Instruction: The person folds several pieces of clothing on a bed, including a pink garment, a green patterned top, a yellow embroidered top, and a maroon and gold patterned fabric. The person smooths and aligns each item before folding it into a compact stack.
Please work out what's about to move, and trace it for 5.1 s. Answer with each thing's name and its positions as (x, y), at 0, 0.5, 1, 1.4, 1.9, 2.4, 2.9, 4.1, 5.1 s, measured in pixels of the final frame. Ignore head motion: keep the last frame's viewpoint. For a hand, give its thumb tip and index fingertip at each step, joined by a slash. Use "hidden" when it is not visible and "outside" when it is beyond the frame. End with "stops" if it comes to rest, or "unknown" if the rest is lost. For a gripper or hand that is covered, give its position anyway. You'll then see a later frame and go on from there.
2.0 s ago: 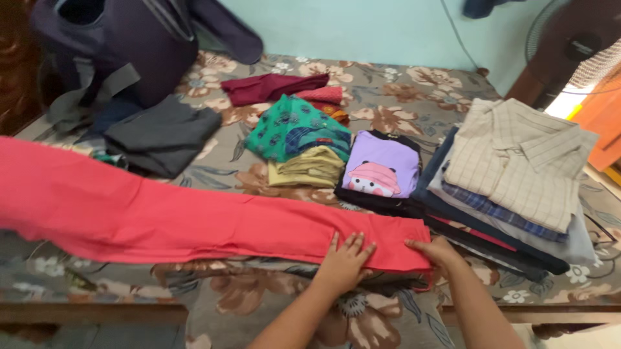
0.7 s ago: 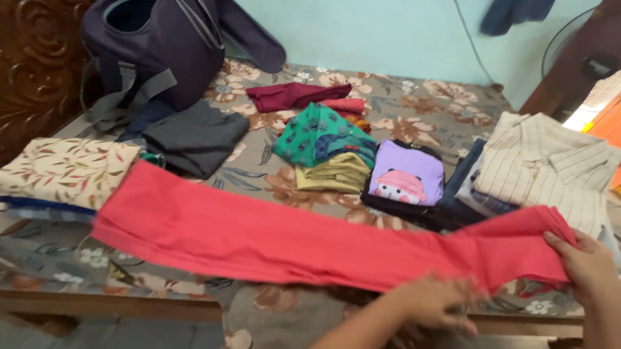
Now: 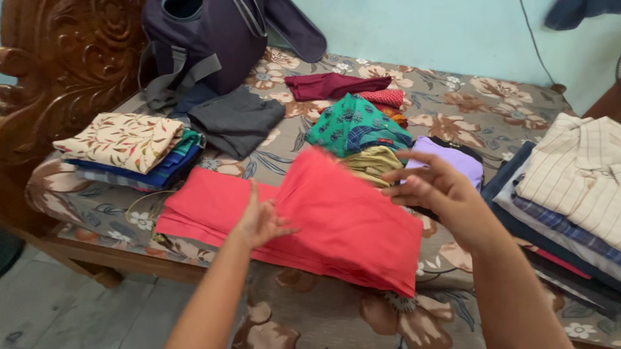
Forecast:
pink garment: (306, 225) (282, 227) (274, 227) (289, 222) (335, 226) (327, 231) (332, 230) (356, 232) (312, 222)
left hand: (248, 179)/(278, 201) (251, 192)/(239, 161) (191, 199)/(180, 186) (212, 195)/(188, 187) (309, 209)/(307, 195) (303, 220)/(291, 197) (285, 207)/(270, 185) (267, 249)/(258, 250) (264, 187)/(281, 202)
right hand: (412, 178)/(399, 154) (399, 234)/(389, 226) (354, 235)/(361, 236) (360, 225)/(366, 213) (389, 213)/(396, 198) (387, 233)/(398, 214) (417, 242)/(431, 230) (443, 243)/(439, 230) (341, 203)/(346, 173)

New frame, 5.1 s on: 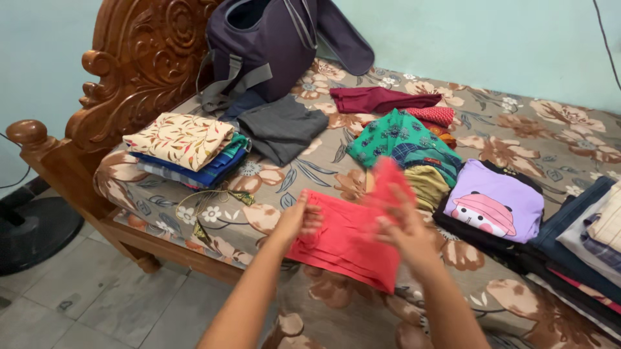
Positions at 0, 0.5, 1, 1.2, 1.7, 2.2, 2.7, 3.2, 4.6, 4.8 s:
pink garment: (349, 236) (334, 224) (334, 225) (332, 225) (332, 226) (330, 230) (334, 227) (389, 226) (533, 152) (511, 190)
left hand: (304, 195)/(319, 212) (300, 211)/(287, 191) (306, 247)/(302, 228) (280, 249)/(279, 234) (280, 247)/(277, 240) (328, 227)/(317, 200) (306, 215)/(286, 201) (372, 167)/(381, 153) (499, 156)/(483, 123) (475, 208)/(465, 182)
right hand: (382, 220)/(390, 189) (342, 242)/(339, 222) (328, 248)/(332, 223) (328, 246)/(332, 221) (329, 246)/(333, 222) (328, 245)/(339, 220) (365, 229)/(404, 205) (449, 254)/(467, 244) (556, 182)/(583, 163) (512, 202)/(529, 182)

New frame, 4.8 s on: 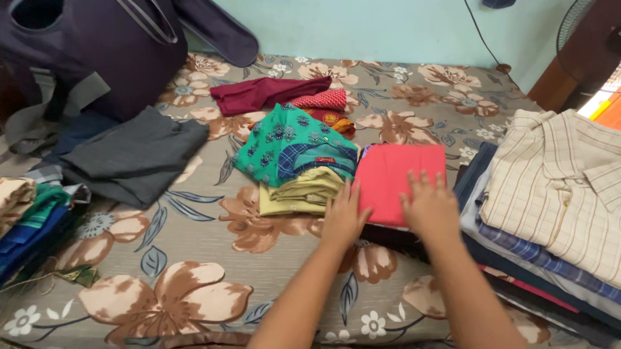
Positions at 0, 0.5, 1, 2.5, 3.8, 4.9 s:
pink garment: (400, 182) (388, 187) (386, 189) (393, 184) stops
green patterned top: (291, 145) (291, 145) (291, 145) (291, 145) (267, 190) (316, 265)
left hand: (370, 209)/(355, 182) (306, 271)/(291, 248) (307, 267)/(294, 235) (272, 212)/(254, 201) (248, 232)/(217, 228) (323, 263)/(312, 208)
right hand: (403, 196)/(415, 170) (363, 226)/(373, 201) (369, 173)/(398, 150) (313, 258)/(320, 234) (326, 262)/(329, 242) (383, 293)/(402, 274)

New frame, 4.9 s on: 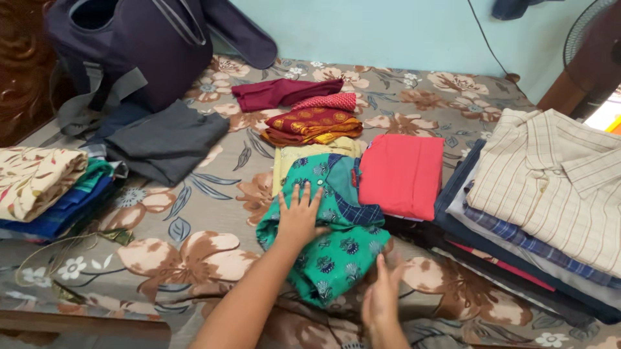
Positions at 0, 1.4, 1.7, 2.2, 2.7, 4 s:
green patterned top: (322, 228) (294, 247) (251, 253) (326, 270) (329, 271) (284, 253)
left hand: (328, 232)/(322, 185) (196, 216)/(148, 195) (129, 239)/(56, 236) (253, 249)/(239, 226) (171, 208)/(145, 191) (220, 255)/(209, 224)
right hand: (376, 255)/(395, 244) (308, 264)/(311, 236) (362, 232)/(357, 227) (527, 325)/(508, 303) (492, 284)/(483, 270) (287, 250)/(269, 224)

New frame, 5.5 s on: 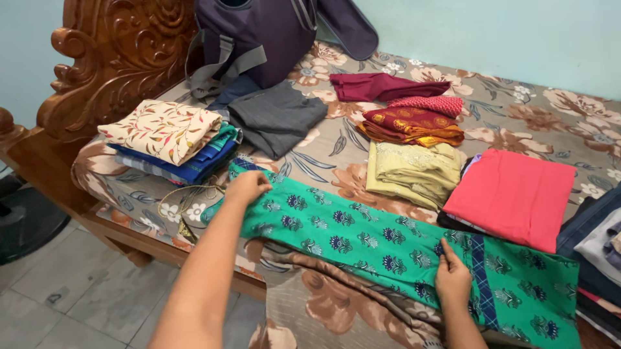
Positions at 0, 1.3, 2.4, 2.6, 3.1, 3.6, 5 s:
green patterned top: (393, 252) (400, 251) (401, 247) (398, 243) (390, 246) (369, 248) (339, 237)
left hand: (273, 190)/(266, 186) (240, 207)/(252, 193) (264, 211)/(261, 210) (260, 216)/(256, 209) (313, 230)/(312, 212) (305, 219)/(296, 194) (302, 217)/(294, 193)
right hand: (441, 257)/(444, 240) (442, 255)/(446, 239) (444, 254)/(447, 240) (441, 256)/(444, 241) (439, 257)/(442, 241) (437, 266)/(436, 244) (351, 233)/(356, 218)

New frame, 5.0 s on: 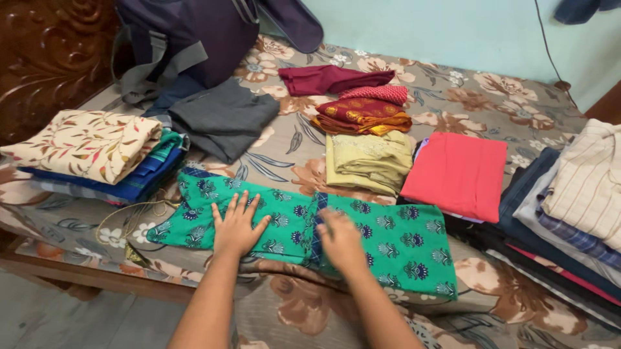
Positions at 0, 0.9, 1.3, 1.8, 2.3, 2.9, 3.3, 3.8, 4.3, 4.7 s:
green patterned top: (309, 233) (333, 231) (355, 233) (302, 227) (276, 220) (281, 212) (320, 247) (358, 248) (347, 253) (346, 249)
left hand: (268, 219)/(257, 195) (355, 254)/(352, 224) (368, 249)/(373, 236) (300, 220)/(298, 193) (213, 219)/(221, 194) (230, 199)/(238, 212) (270, 193)/(310, 198) (302, 207)/(288, 194) (304, 211)/(291, 207) (296, 206)/(284, 195)
right hand: (320, 228)/(323, 211) (459, 241)/(460, 219) (473, 236)/(477, 207) (411, 243)/(395, 223) (403, 255)/(390, 239) (317, 220)/(318, 200) (388, 271)/(366, 255) (422, 286)/(409, 275) (369, 264)/(378, 240) (358, 201)/(355, 193)

